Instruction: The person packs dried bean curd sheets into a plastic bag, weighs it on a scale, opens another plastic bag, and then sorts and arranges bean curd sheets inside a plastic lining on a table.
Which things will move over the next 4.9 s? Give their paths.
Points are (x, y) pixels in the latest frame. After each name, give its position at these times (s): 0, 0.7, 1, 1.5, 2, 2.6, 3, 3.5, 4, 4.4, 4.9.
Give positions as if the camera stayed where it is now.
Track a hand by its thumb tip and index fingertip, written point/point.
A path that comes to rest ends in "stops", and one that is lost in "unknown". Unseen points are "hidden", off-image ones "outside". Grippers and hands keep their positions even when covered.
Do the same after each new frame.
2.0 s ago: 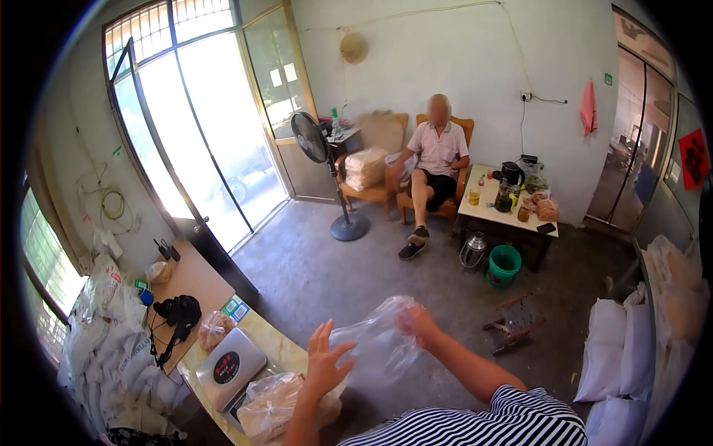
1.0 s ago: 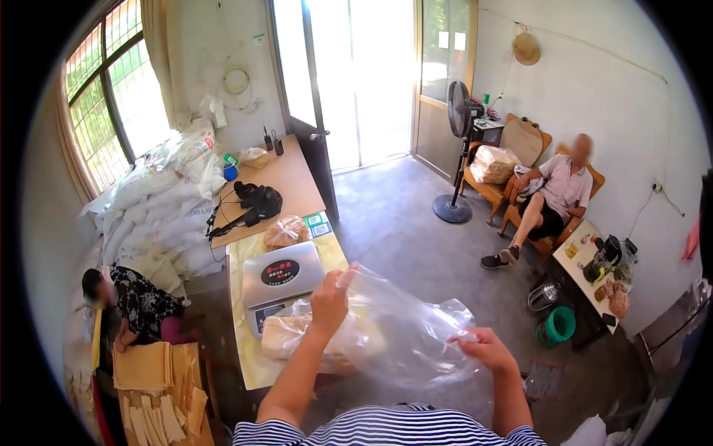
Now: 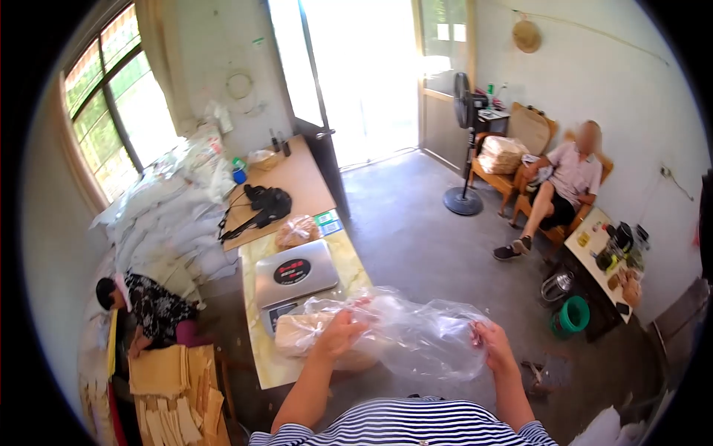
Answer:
clear plastic bag: (421, 337) (398, 344) (398, 341) (403, 357) (417, 338) (326, 291) (259, 312) (237, 358) (237, 428) outside outside
left hand: (366, 324)/(366, 299) (331, 340)/(341, 328) (326, 342)/(335, 335) (348, 355)/(357, 345) (354, 343)/(358, 326) (271, 282)/(263, 263) (211, 309)/(203, 297) (200, 363)/(191, 353) outside/(201, 441) outside outside
right hand: (477, 324)/(472, 325) (474, 323)/(471, 321) (478, 318)/(471, 320) (453, 341)/(447, 343) (486, 324)/(481, 320) (412, 304)/(409, 297) (330, 310)/(324, 303) (285, 349)/(288, 349) (268, 396)/(268, 393) outside/(222, 440) outside/(197, 444)

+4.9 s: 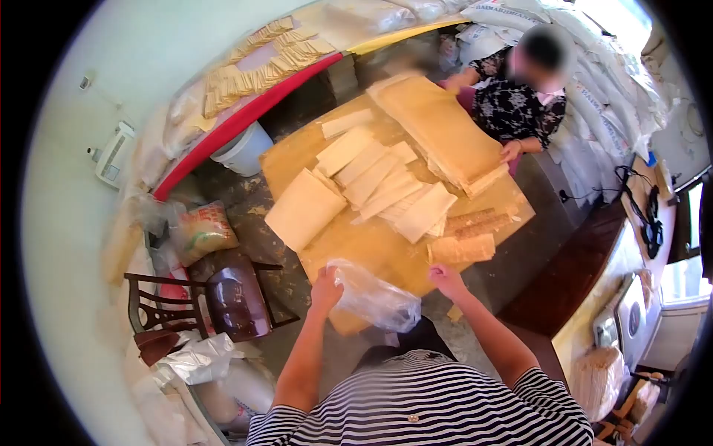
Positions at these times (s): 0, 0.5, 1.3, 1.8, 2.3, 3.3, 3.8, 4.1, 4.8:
clear plastic bag: (375, 297) (376, 268) (337, 275) (286, 247) (240, 173) (235, 92) (244, 81) (243, 72) (243, 73)
left hand: (340, 286)/(335, 268) (349, 253)/(348, 230) (325, 235)/(337, 224) (253, 211)/(260, 200) (221, 149)/(224, 147) (207, 108)/(208, 109) (214, 109)/(211, 113) (217, 107)/(207, 114) (216, 102)/(213, 107)
right hand: (429, 275)/(429, 267) (428, 228)/(438, 229) (361, 261)/(369, 255) (330, 249)/(330, 244) (256, 152)/(258, 153) (249, 78)/(247, 82) (254, 67)/(252, 71) (251, 59)/(250, 62) (251, 62)/(249, 65)

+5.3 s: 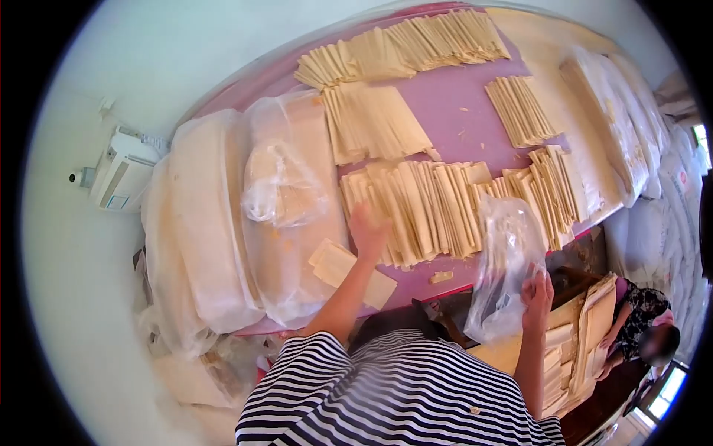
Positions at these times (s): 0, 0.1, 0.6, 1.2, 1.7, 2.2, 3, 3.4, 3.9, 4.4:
clear plastic bag: (505, 268) (503, 267) (489, 310) (451, 294) (414, 264) (411, 283) (404, 307) (349, 266) (308, 219) (318, 209)
translucent white plastic lining: (214, 221) (214, 221) (214, 221) (214, 221) (214, 221) (214, 221) (212, 239) (191, 247) (204, 234) (200, 241)
left hand: (388, 224)/(365, 204) (406, 230)/(384, 207) (385, 277)/(362, 256) (313, 278)/(289, 265) (215, 282)/(191, 281) (217, 294)/(200, 295) (234, 308)/(230, 308) (160, 316)/(157, 317) (212, 295)/(209, 282) (191, 290)/(186, 278)
right hand: (542, 273)/(533, 266) (541, 280)/(532, 272) (524, 342)/(515, 335) (474, 323)/(464, 314) (426, 284)/(417, 277) (419, 308)/(410, 300) (409, 337)/(400, 329) (324, 288)/(320, 280) (274, 242)/(281, 219) (200, 315)/(195, 308)

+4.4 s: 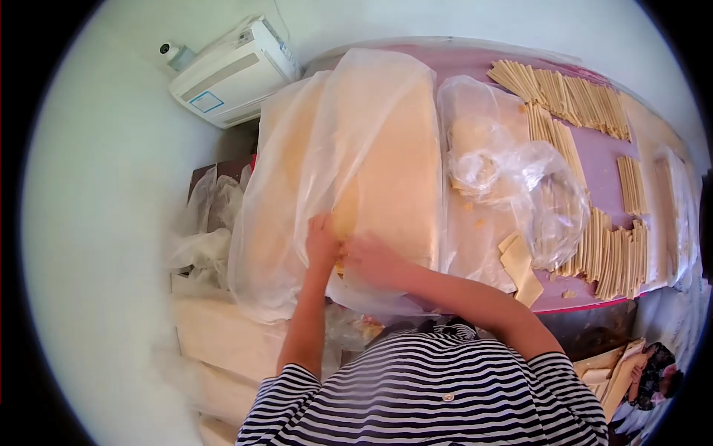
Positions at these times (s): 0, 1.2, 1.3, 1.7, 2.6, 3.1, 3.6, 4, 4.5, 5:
translucent white plastic lining: (368, 178) (408, 160) stops
left hand: (334, 232)/(333, 214) (347, 217)/(337, 210) (343, 218)/(333, 209) (400, 206)/(402, 173) (393, 205)/(411, 180) (413, 210)/(404, 165) (407, 211)/(404, 190) (389, 212)/(399, 187) (402, 212)/(403, 195) (393, 209)/(400, 187)
right hand: (359, 268)/(350, 256) (402, 216)/(406, 216) (398, 218)/(404, 218) (380, 231)/(389, 216) (406, 233)/(415, 225) (383, 235)/(395, 215) (394, 237)/(409, 220) (399, 224)/(402, 218) (390, 227)/(393, 216) (394, 219)/(389, 218)

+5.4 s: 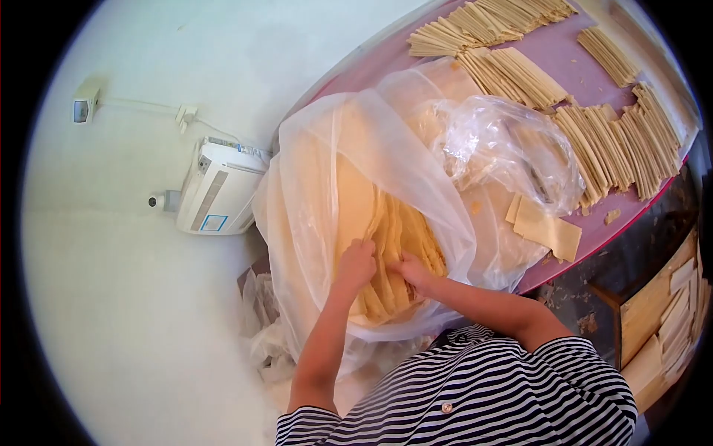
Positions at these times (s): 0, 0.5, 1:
stack of large dried bean curd sheets: (377, 236) (376, 235) (354, 245)
left hand: (369, 258)/(375, 240) (370, 269)/(372, 245) (290, 256)/(301, 225)
right hand: (386, 263)/(381, 255) (383, 272)/(385, 264) (408, 241)/(403, 224)

